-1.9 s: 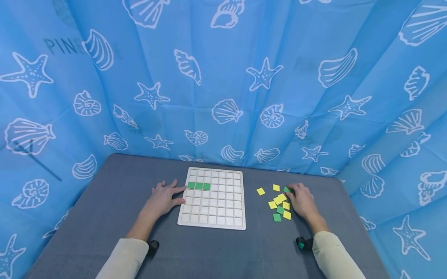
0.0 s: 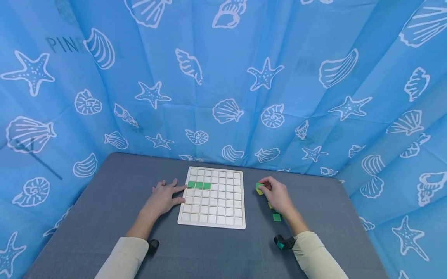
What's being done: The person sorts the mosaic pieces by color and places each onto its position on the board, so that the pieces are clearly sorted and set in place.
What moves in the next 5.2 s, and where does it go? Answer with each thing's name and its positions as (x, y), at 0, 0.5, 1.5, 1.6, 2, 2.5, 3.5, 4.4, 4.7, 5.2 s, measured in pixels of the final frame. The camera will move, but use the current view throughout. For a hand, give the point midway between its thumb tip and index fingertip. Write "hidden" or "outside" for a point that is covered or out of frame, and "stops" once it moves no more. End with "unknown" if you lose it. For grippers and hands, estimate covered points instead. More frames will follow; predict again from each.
green square tile: (259, 185) (249, 185) (226, 186) (225, 185) (219, 187) (215, 186) stops
right hand: (263, 185) (253, 185) (232, 185) (230, 185) (224, 185) (220, 184) (221, 185) (232, 187) (238, 189) (247, 193)

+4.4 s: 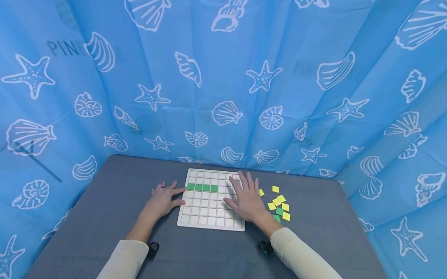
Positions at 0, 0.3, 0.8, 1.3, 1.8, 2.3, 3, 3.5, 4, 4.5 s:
green square tile: (279, 212) (279, 212) (279, 212) (279, 212) (279, 212) (279, 212) (279, 210) (279, 209) (279, 206) (275, 200)
right hand: (231, 188) (237, 191) (247, 194) (257, 199) (268, 204) (279, 208) (284, 211) (285, 211) (283, 206) (280, 200)

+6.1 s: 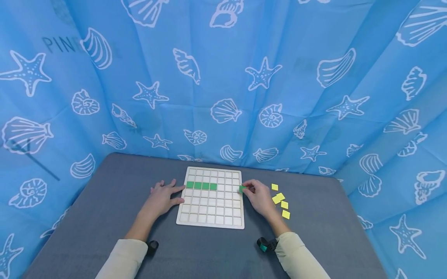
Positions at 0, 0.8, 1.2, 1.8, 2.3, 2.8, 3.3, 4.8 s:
green square tile: (242, 189) (226, 188) (222, 187) stops
right hand: (246, 188) (232, 187) (227, 186) (226, 185) (225, 188) (226, 186) (232, 188) (267, 200)

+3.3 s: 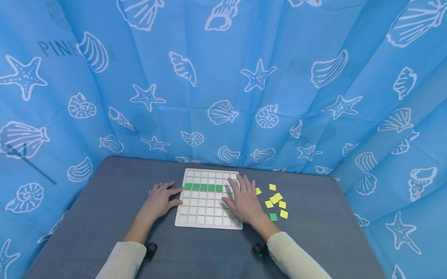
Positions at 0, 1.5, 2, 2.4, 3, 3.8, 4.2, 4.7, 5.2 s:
green square tile: (273, 217) (273, 217) (273, 217) (273, 217) (275, 217) (270, 210) (264, 204) (259, 200) (251, 195)
right hand: (230, 188) (265, 200) (273, 207) (278, 215) (280, 219) (274, 211) (269, 204) (264, 200) (256, 194)

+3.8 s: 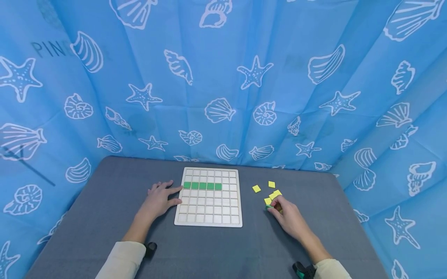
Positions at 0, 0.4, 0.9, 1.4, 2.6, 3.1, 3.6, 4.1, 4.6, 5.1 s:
green square tile: (269, 208) (263, 202) (258, 198) (250, 193) (232, 188) (226, 187) stops
right hand: (274, 209) (268, 202) (263, 197) (255, 192) (237, 186) (232, 185) stops

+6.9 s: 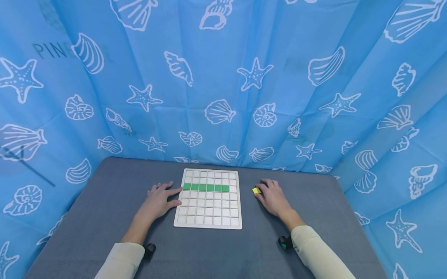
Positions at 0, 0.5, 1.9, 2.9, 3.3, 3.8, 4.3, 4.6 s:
yellow square tile: (256, 191) (255, 192) (232, 192) (213, 191) (202, 190) (192, 191) (185, 192) (185, 193)
right hand: (260, 190) (259, 193) (237, 192) (218, 191) (208, 190) (197, 191) (191, 191) (191, 192)

